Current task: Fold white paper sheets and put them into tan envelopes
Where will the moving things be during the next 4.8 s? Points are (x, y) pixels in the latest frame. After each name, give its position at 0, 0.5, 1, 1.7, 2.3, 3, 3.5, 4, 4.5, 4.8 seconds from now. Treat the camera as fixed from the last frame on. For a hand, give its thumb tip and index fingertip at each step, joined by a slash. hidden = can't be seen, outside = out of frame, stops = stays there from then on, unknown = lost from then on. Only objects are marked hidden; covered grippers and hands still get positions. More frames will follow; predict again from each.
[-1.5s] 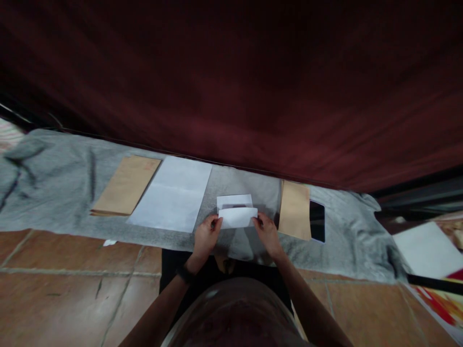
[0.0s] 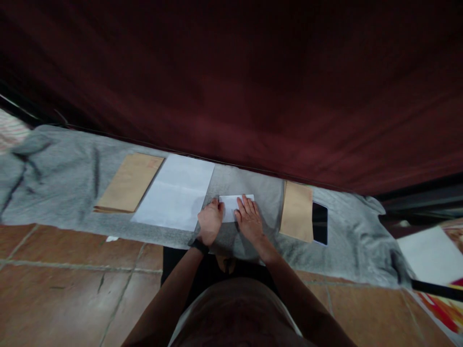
left hand: (220, 204)/(217, 205) (240, 215)/(235, 200) (229, 215)/(226, 201) (229, 217)/(227, 201) (229, 218)/(227, 203) (230, 211)/(232, 209) (252, 229)/(252, 221) (226, 219)/(229, 208) (236, 226)/(239, 210) (236, 226)/(236, 209)
right hand: (237, 212)/(237, 200) (241, 215)/(240, 200) (253, 215)/(255, 201) (241, 220)/(244, 206) (244, 221)/(248, 206) (249, 215)/(247, 205) (251, 212)/(246, 213) (252, 210)/(255, 200) (241, 228)/(242, 212) (242, 230)/(246, 213)

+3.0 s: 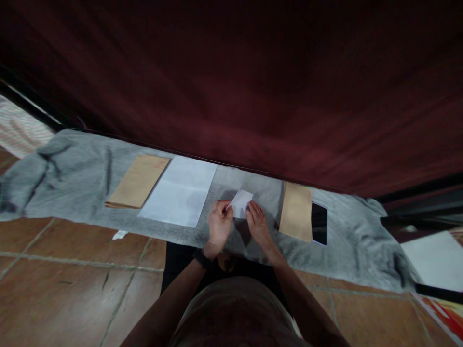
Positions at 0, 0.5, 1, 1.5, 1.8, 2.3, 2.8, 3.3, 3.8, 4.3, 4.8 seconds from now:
small folded white paper: (241, 204) (235, 208) (239, 214) stops
left hand: (230, 208)/(232, 206) (250, 225)/(251, 218) (227, 217)/(229, 206) (236, 224)/(240, 208) (236, 223)/(237, 207) (232, 226)/(231, 208) (243, 237)/(246, 221) (236, 237)/(236, 220) (236, 234)/(237, 215) (239, 222)/(240, 206) (234, 221)/(235, 205)
right hand: (249, 213)/(247, 204) (250, 209)/(245, 211) (252, 209)/(255, 199) (241, 226)/(242, 211) (242, 227)/(246, 212) (248, 229)/(253, 213) (244, 232)/(245, 216) (243, 239)/(246, 221) (249, 240)/(253, 222) (249, 239)/(252, 222) (239, 221)/(239, 209)

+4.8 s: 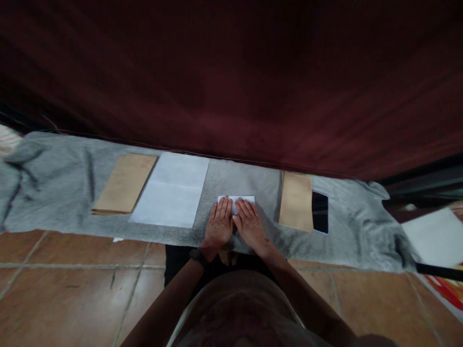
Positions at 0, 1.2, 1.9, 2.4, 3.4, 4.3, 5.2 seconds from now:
left hand: (231, 218)/(231, 201) (242, 216)/(243, 202) (233, 216)/(230, 200) (236, 217)/(231, 201) (238, 221)/(240, 205) (236, 236)/(237, 217) (237, 239)/(232, 219)
right hand: (236, 218)/(236, 204) (248, 217)/(250, 202) (246, 216)/(251, 201) (246, 216)/(251, 201) (247, 215)/(250, 201) (240, 235)/(240, 219) (245, 236)/(247, 220)

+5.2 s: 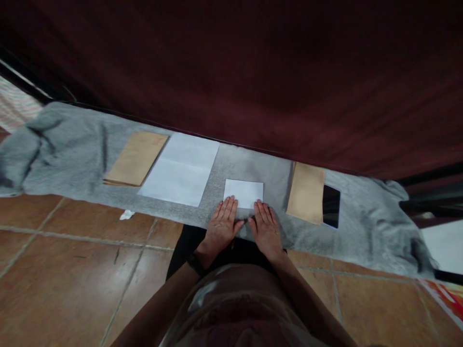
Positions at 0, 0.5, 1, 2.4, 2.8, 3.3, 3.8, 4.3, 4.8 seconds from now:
left hand: (242, 222)/(238, 202) (242, 222)/(238, 202) (241, 221)/(238, 202) (251, 216)/(254, 201) (244, 215)/(243, 197) (239, 213)/(236, 195) (251, 214)/(251, 197) (245, 214)/(248, 197) (245, 214)/(248, 197)
right hand: (250, 220)/(254, 204) (251, 221)/(253, 205) (250, 221)/(251, 205) (254, 221)/(253, 205) (251, 221)/(253, 206) (251, 221)/(255, 206) (254, 221)/(255, 206) (249, 211)/(249, 197) (251, 215)/(254, 199)

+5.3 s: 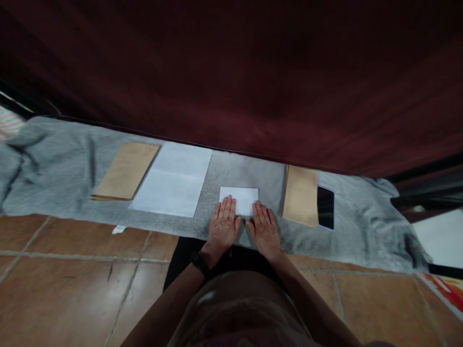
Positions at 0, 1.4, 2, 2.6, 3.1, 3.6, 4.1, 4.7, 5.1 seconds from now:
left hand: (238, 218)/(235, 201) (235, 208)/(232, 191) (236, 208)/(232, 192) (235, 207)/(225, 191) (245, 214)/(242, 197) (244, 225)/(244, 207) stops
right hand: (249, 223)/(254, 206) (244, 208)/(243, 195) (247, 207)/(254, 194) (248, 208)/(255, 194) (249, 208)/(255, 194) (249, 208)/(255, 194) (245, 223)/(243, 208) unknown

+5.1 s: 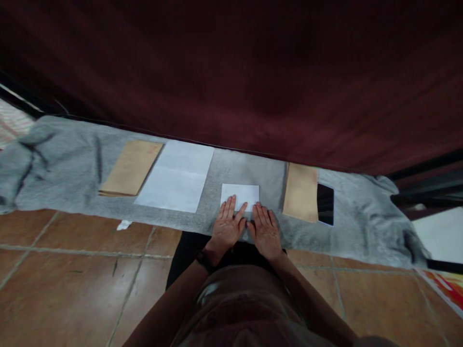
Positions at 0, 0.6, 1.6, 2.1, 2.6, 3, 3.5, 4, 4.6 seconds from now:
stack of tan envelopes: (132, 168) (132, 168) (132, 166) (124, 144) (177, 170) stops
left hand: (242, 220)/(246, 204) (239, 222)/(230, 202) (148, 178)/(134, 178) (131, 166)/(125, 169) (212, 195)/(206, 181) (246, 225)/(249, 207) (236, 223)/(235, 205) (229, 219)/(228, 201) (239, 204)/(238, 188)
right hand: (250, 224)/(254, 207) (250, 224)/(255, 207) (250, 223)/(255, 206) (250, 223)/(255, 206) (250, 223)/(255, 207) (253, 220)/(253, 206) (249, 223)/(253, 206) (254, 222)/(257, 207) (248, 202)/(249, 190)

